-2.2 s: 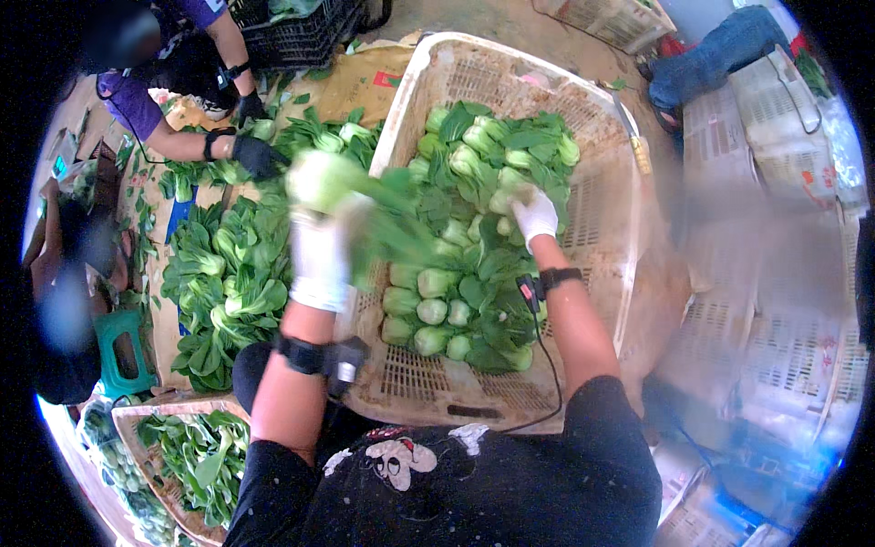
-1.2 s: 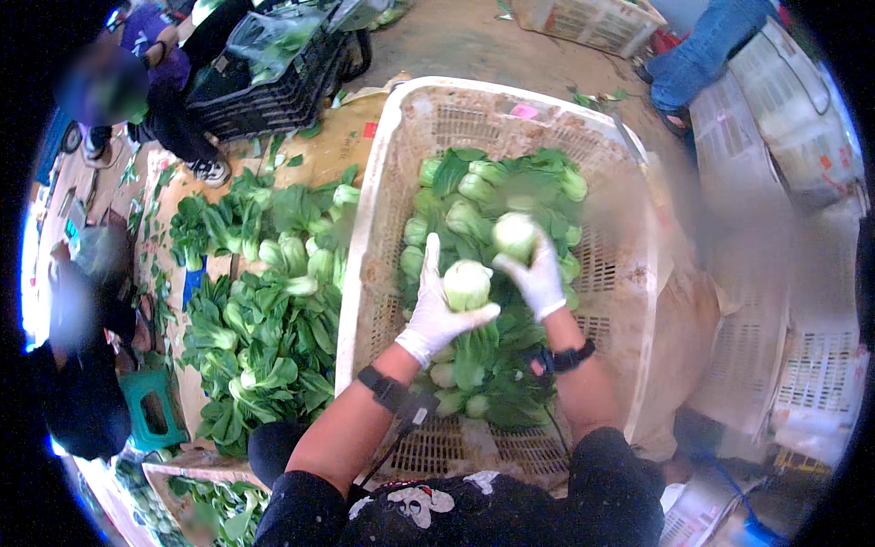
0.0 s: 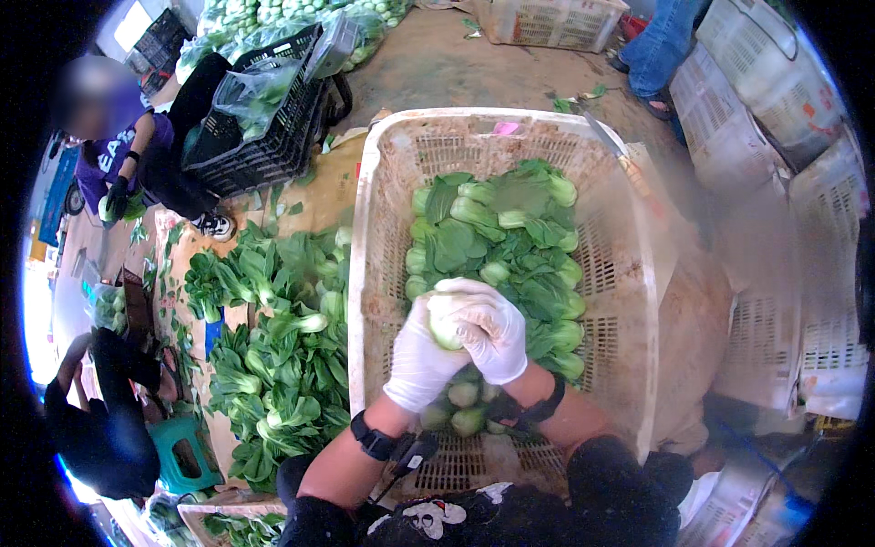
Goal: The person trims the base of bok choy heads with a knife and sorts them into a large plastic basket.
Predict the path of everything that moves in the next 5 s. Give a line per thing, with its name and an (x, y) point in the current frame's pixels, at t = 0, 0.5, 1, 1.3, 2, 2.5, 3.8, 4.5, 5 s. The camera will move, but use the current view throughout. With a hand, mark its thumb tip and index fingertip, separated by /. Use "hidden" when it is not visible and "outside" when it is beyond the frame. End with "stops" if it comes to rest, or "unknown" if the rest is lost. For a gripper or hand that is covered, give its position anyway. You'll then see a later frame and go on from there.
bok choy head: (448, 319) (273, 309) hidden hidden hidden hidden hidden hidden hidden
bok choy head: (474, 215) (467, 211) (472, 206) (461, 229) (393, 249) (253, 300) hidden hidden hidden
bok choy head: (558, 190) (558, 190) (558, 190) (558, 190) (555, 201) (505, 276) hidden hidden hidden
bok choy head: hidden hidden hidden hidden hidden hidden (563, 245) (470, 305) hidden
bok choy head: hidden hidden hidden hidden hidden hidden hidden (512, 187) (532, 188)
left hand: (477, 340)/(447, 297) (237, 299)/(242, 290) (444, 264)/(408, 224) (448, 271)/(399, 233) (420, 247)/(400, 232) (274, 289)/(226, 298) (266, 307)/(290, 277) (495, 301)/(454, 254) (303, 284)/(300, 265)
right hand: (458, 312)/(453, 301) (474, 225)/(480, 217) (487, 216)/(492, 209) (466, 250)/(469, 231) (551, 217)/(571, 192) (498, 301)/(526, 243) (552, 235)/(559, 222) (484, 293)/(475, 256) (523, 201)/(539, 173)

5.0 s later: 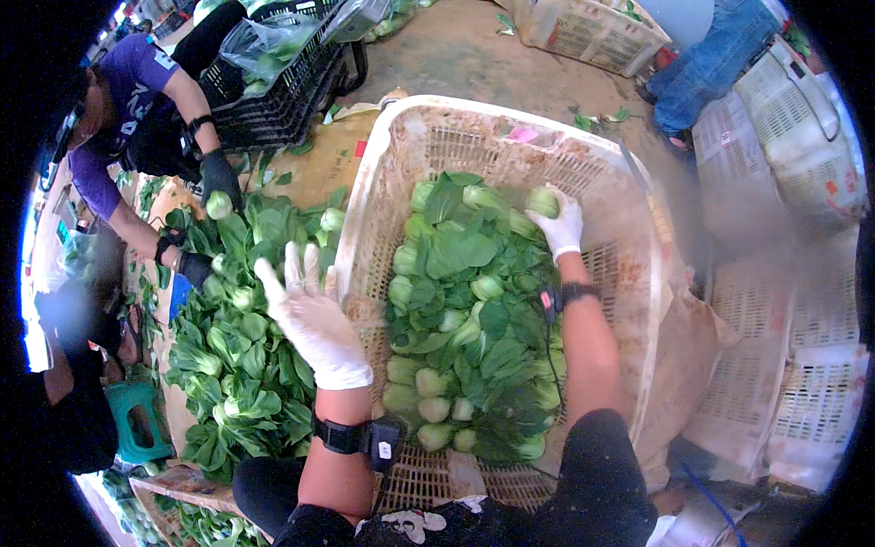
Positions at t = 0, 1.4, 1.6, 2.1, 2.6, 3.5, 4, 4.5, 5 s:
bok choy head: (541, 205) (215, 284) hidden hidden hidden hidden hidden hidden hidden
bok choy head: (483, 200) (485, 201) (452, 230) (218, 290) hidden hidden hidden hidden hidden
pair of bok choy heads: hidden hidden hidden hidden hidden (488, 231) (309, 273) hidden hidden
bok choy head: hidden hidden hidden hidden hidden hidden hidden (412, 257) (442, 296)
left hand: (275, 286)/(275, 255) (196, 298)/(199, 297) (367, 279)/(284, 234) (192, 302)/(201, 293) (274, 270)/(236, 270) (394, 288)/(350, 224) (296, 321)/(302, 243) (201, 299)/(215, 286) (445, 338)/(409, 244)
right hand: (527, 216)/(550, 189) (478, 218)/(493, 189) (444, 268)/(448, 217) (461, 212)/(469, 202) (413, 231)/(416, 198) (471, 282)/(477, 236) (439, 203)/(374, 149) (413, 273)/(421, 244) (444, 330)/(446, 242)

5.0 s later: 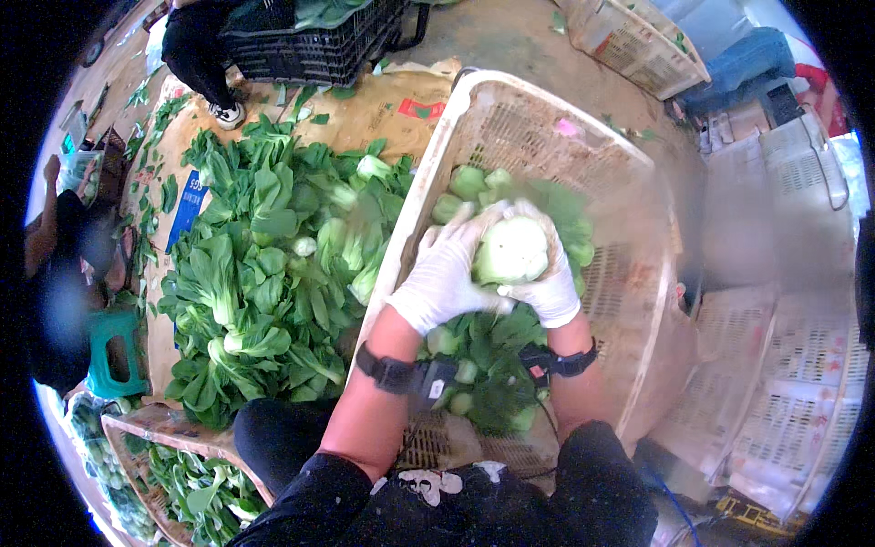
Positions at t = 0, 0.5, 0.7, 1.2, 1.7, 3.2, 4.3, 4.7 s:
bok choy head: (513, 252) (232, 252) (249, 279) stops
bok choy head: hidden (450, 239) (481, 245) (485, 224) hidden hidden hidden hidden
pair of bok choy heads: hidden hidden hidden hidden hidden (559, 286) (557, 302) (360, 198)
left hand: (501, 291)/(486, 199) (227, 220)/(254, 217) (295, 181)/(313, 169) (461, 249)/(455, 196) (228, 215)/(245, 213) (521, 322)/(546, 244) (531, 356)/(553, 302) (303, 207)/(318, 172)
right hand: (501, 284)/(518, 206) (442, 251)/(456, 232) (479, 262)/(486, 237) (524, 263)/(544, 222) (471, 239)/(487, 220) (560, 271)/(571, 267) (566, 226)/(543, 274) (563, 303)/(569, 284)

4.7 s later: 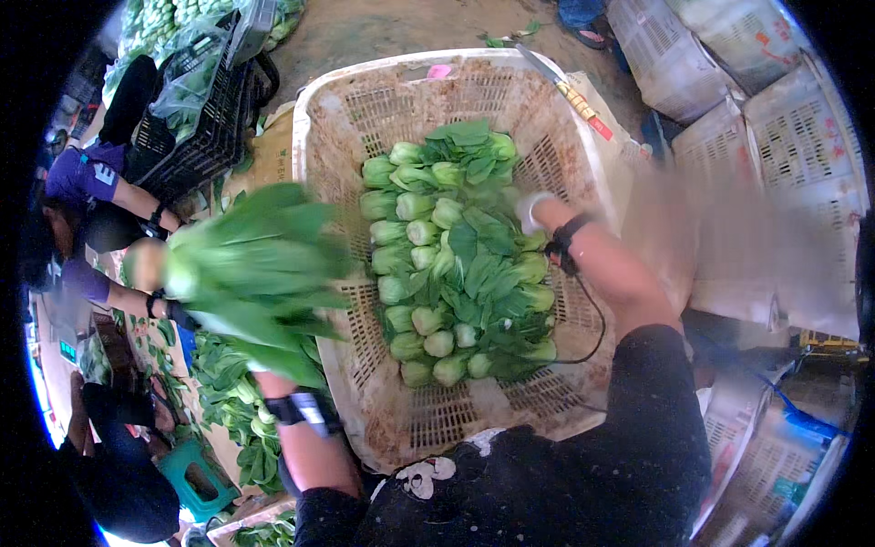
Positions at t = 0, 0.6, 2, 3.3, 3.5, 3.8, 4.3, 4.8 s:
bok choy head: (509, 205) (448, 265) hidden hidden hidden hidden hidden hidden
bok choy head: hidden hidden hidden (205, 379) (205, 379) (251, 393) (317, 429) (417, 299)
left hand: (208, 309)/(217, 272) (423, 310)/(412, 241) (163, 380)/(176, 342) (161, 384)/(178, 363) (170, 385)/(184, 357) (208, 403)/(221, 360) (260, 407)/(265, 367) (182, 369)/(186, 360)
right hand: (505, 229)/(503, 208) (425, 230)/(424, 257) (529, 286)/(525, 264) (496, 337)/(493, 325) (463, 327)/(457, 330) (384, 339)/(396, 300) (332, 307)/(316, 306) (446, 324)/(450, 286)

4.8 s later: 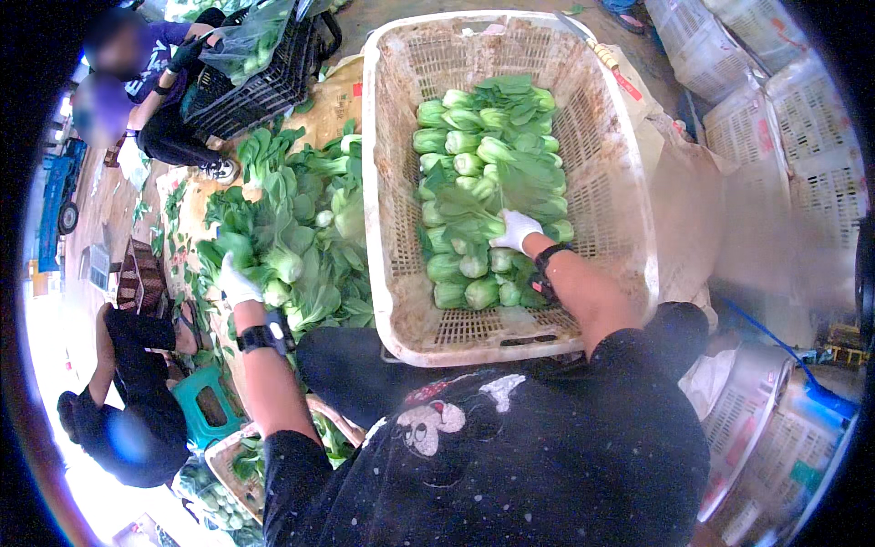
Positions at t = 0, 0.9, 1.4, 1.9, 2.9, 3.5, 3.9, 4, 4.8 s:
bok choy head: (232, 254) (538, 271) (527, 257) (527, 257) hidden hidden hidden hidden hidden
bok choy head: hidden hidden (448, 222) (554, 233) hidden hidden hidden hidden hidden
bok choy head: hidden hidden hidden hidden (476, 209) (442, 243) (345, 241) (346, 235) (442, 176)
bok choy leaf: hidden hidden hidden hidden hidden hidden (248, 357) (252, 460) hidden
left hand: (236, 247)/(241, 245) (359, 233)/(325, 191) (440, 250)/(421, 210) (219, 236)/(226, 226) (499, 231)/(485, 203) (460, 252)/(443, 211) (311, 233)/(334, 217) (297, 228)/(316, 212) (464, 175)/(451, 165)
right hand: (496, 247)/(504, 217) (535, 280)/(550, 278) (555, 262)/(560, 253) (563, 273)/(568, 260) (509, 187)/(509, 195) (459, 220)/(446, 202) (266, 244)/(259, 242) (235, 410)/(222, 385) (482, 147)/(495, 139)

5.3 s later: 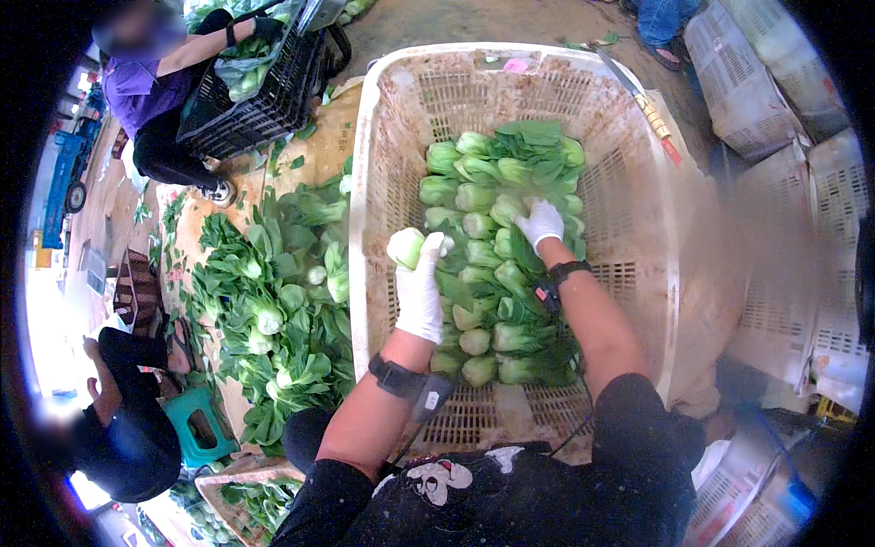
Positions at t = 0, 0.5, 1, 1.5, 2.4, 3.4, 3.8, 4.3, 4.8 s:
knife with yellow handle: (640, 98) (640, 98) (640, 98) (640, 98) (294, 523) (315, 494) (322, 486) (302, 488) (209, 375)
bok choy head: (413, 252) (448, 253) (437, 265) hidden hidden hidden hidden hidden hidden
bok choy head with browned base: (511, 212) (529, 218) (530, 231) (377, 307) (283, 538) (324, 502) (327, 500) outside (255, 454)
left hand: (434, 238)/(433, 240) (438, 260)/(460, 236) (441, 264)/(440, 246) (429, 350)/(382, 264) (302, 537)/(272, 540) (336, 498)/(320, 508) (336, 498)/(318, 501) outside/(287, 542) (293, 542)/outside
right hand: (513, 220)/(526, 202) (519, 238)/(540, 201) (527, 280)/(539, 194) (446, 271)/(445, 200) (311, 537)/(294, 522) (320, 501)/(324, 489) (328, 491)/(333, 479) (311, 502)/(313, 482) (232, 431)/(240, 418)

